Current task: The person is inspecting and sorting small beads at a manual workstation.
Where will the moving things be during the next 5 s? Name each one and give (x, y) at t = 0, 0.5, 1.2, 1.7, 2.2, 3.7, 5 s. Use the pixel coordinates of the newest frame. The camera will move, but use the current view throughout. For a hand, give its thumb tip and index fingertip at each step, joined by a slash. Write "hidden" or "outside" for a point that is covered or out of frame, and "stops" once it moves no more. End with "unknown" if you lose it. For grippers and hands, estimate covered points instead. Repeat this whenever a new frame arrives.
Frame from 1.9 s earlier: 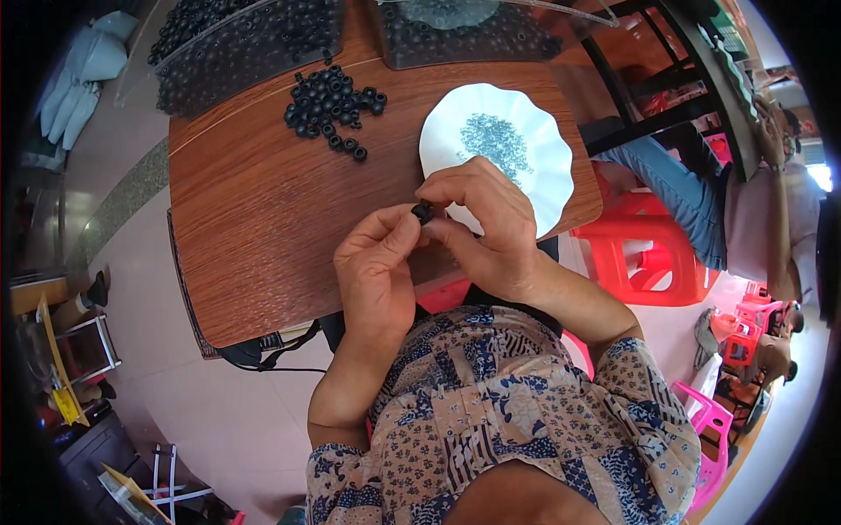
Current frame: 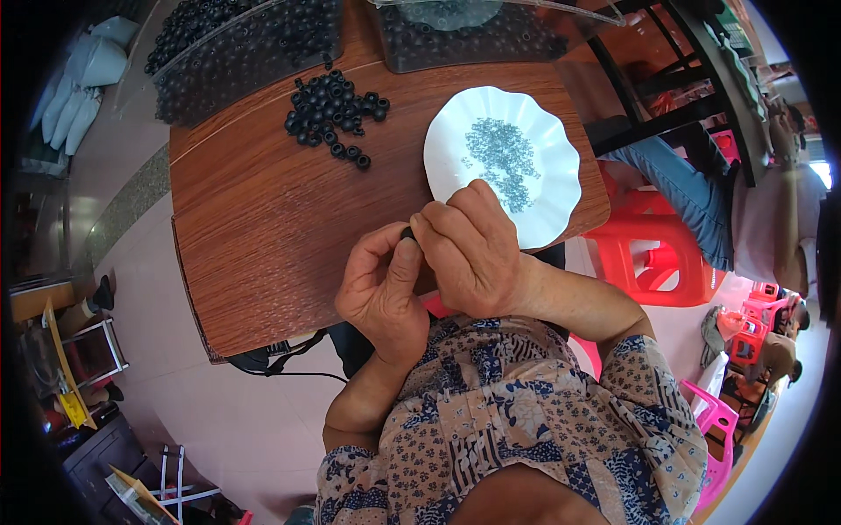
black bead: (409, 234) (406, 231) (391, 225) hidden hidden hidden hidden
black bead: (363, 163) (363, 163) (363, 163) (363, 163) (365, 164) (386, 215) (429, 233)
left hand: (408, 241)/(406, 227) (394, 237)/(400, 217) (399, 228)/(393, 215) (202, 16)/(189, 1) (360, 172)/(363, 152) (387, 220)/(388, 204) (423, 234)/(423, 220)
right hand: (436, 251)/(426, 220) (422, 236)/(418, 211) (418, 239)/(408, 213) (463, 220)/(462, 196) (464, 225)/(464, 211) (480, 171)/(481, 165) (450, 233)/(446, 222)

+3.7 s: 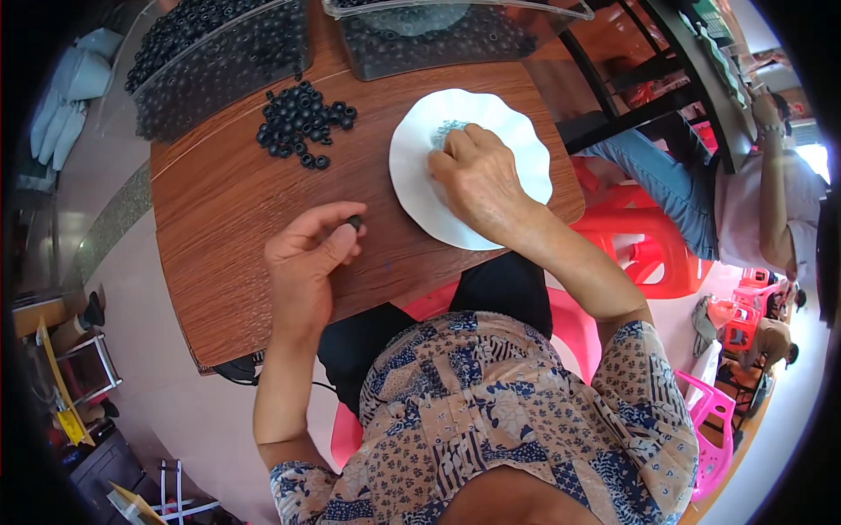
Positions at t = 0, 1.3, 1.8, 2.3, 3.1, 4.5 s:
black bead: (355, 223) (396, 239) (405, 246) (363, 231) (333, 229) (387, 240)
left hand: (355, 228)/(357, 212) (389, 240)/(391, 226) (405, 249)/(404, 230) (358, 234)/(365, 219) (327, 232)/(334, 221) (383, 243)/(386, 222)
right hand: (450, 174)/(450, 169) (416, 238)/(410, 227) (411, 244)/(420, 234) (384, 198)/(385, 196) (347, 145)/(335, 142) (404, 248)/(393, 231)

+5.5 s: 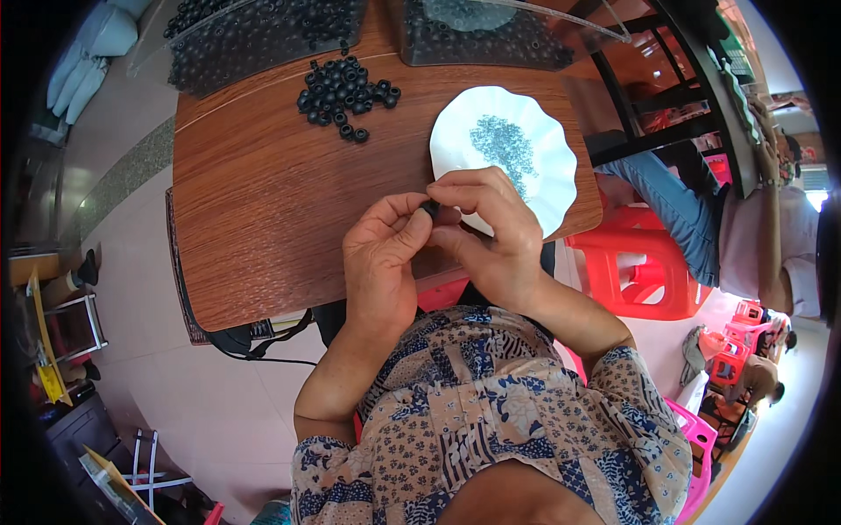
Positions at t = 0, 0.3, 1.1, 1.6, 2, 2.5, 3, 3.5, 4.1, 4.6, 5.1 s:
black bead: (430, 209) (434, 214) (374, 183) hidden hidden hidden hidden hidden hidden hidden hidden
black bead: (361, 135) (361, 135) (361, 135) (361, 135) (361, 135) (366, 164) (385, 197) (398, 208) (396, 213) (395, 213) (404, 214)
left hand: (422, 201)/(431, 191) (425, 212)/(431, 202) (374, 183)/(370, 168) outside (281, 82)/(274, 61) (350, 181)/(345, 168) (385, 201)/(384, 189) (396, 215)/(391, 203) (395, 221)/(389, 207) (371, 215)/(398, 213) (384, 212)/(406, 214)
right hand: (441, 228)/(435, 194) (448, 218)/(444, 196) (426, 214)/(421, 181) (448, 138)/(446, 121) (386, 137)/(380, 121) (378, 170)/(371, 150) (409, 207)/(401, 185) (418, 213)/(418, 195) (413, 220)/(415, 200) (413, 277)/(400, 253) (514, 208)/(511, 191)

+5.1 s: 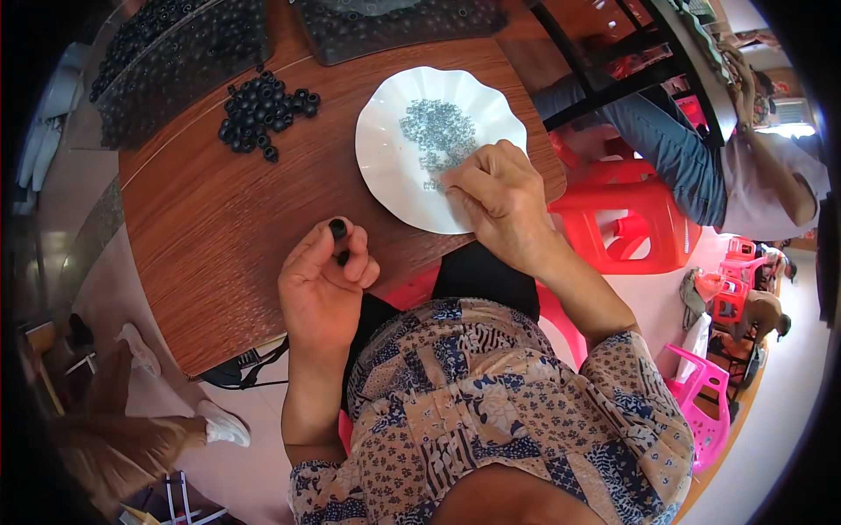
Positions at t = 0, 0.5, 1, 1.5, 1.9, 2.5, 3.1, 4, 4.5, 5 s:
black bead: (338, 228) (340, 229) (351, 223) (409, 168) (411, 153) (419, 145) (405, 172) (364, 192) (319, 191) (322, 195)
small black plug: (343, 257) (343, 256) (347, 257) hidden hidden hidden hidden (362, 241) hidden hidden
left hand: (320, 229)/(342, 226) (323, 225)/(346, 228) (336, 222)/(355, 220) (411, 177)/(399, 168) (413, 159)/(402, 147) (423, 157)/(409, 144) (391, 174)/(406, 164) (348, 194)/(372, 191) (306, 196)/(336, 180) (309, 205)/(339, 185)
right hand: (463, 194)/(453, 177) (442, 186)/(437, 182) (438, 154)/(434, 151) (432, 160)/(422, 161) (432, 171)/(425, 159) (450, 168)/(447, 152) (440, 175)/(439, 154) (420, 206)/(395, 176) (381, 231)/(346, 215) (369, 253)/(340, 241)

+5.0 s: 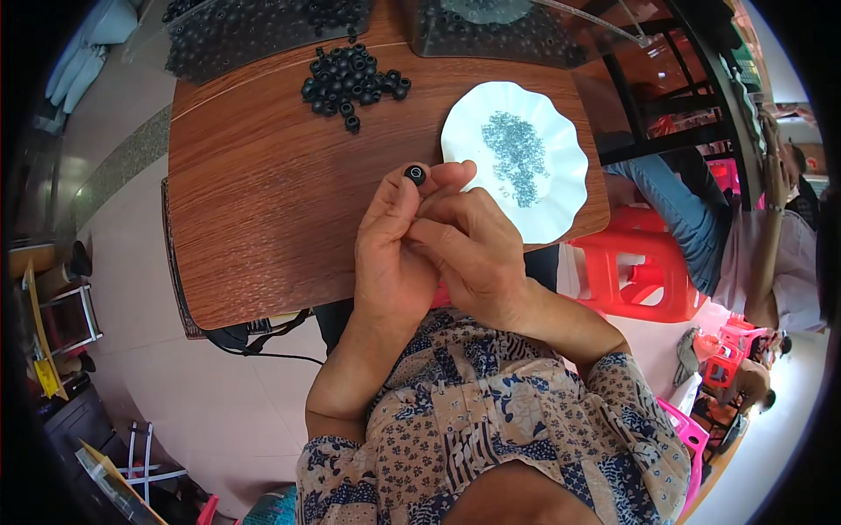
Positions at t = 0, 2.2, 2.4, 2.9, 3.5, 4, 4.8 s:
black bead: (415, 175) (453, 205) (453, 209) (451, 212) (444, 208) (443, 207) hidden
left hand: (394, 181)/(431, 170) (431, 210)/(444, 200) (431, 215)/(443, 207) (432, 214)/(447, 209) (420, 207)/(439, 209) (429, 207)/(440, 206) outside
right hand: (437, 243)/(418, 223) (463, 212)/(468, 185) (452, 219)/(464, 188) (443, 230)/(461, 203) (444, 224)/(448, 186) (445, 222)/(446, 186) (477, 216)/(476, 194)

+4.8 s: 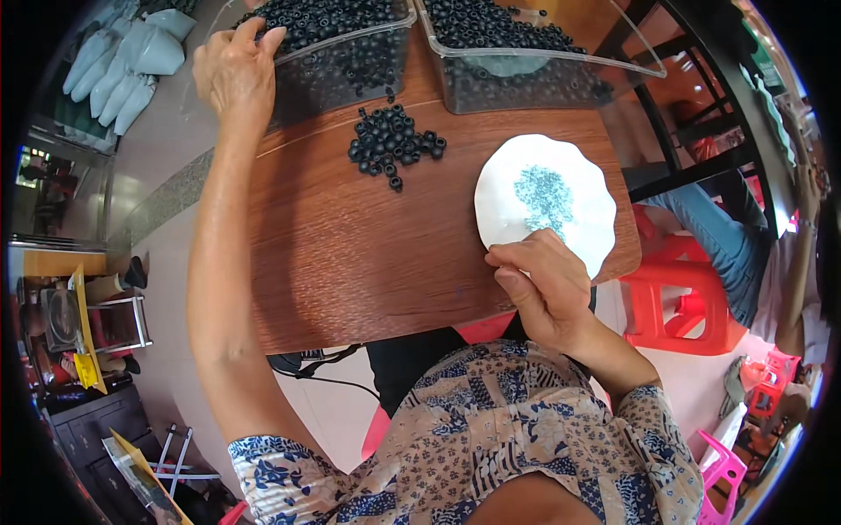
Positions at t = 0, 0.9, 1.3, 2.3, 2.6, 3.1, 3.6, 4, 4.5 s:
black bead: (396, 182) (402, 207) (404, 217) (458, 266) (448, 272) (454, 266) (467, 276) (480, 278) (485, 279)
left hand: (275, 34)/(261, 28) (399, 203)/(392, 196) (404, 221)/(397, 211) (458, 272)/(459, 252) (444, 276)/(449, 260) (442, 266)/(460, 256) (459, 278)/(472, 264) (470, 280)/(482, 263) (478, 280)/(487, 266)
right hand: (503, 272)/(501, 253) (497, 276)/(497, 265) (487, 268)/(486, 256) (472, 265)/(468, 255) (473, 295)/(475, 285) (514, 299)/(507, 279) (541, 247)/(542, 240) (522, 274)/(522, 263) (505, 291)/(499, 275)

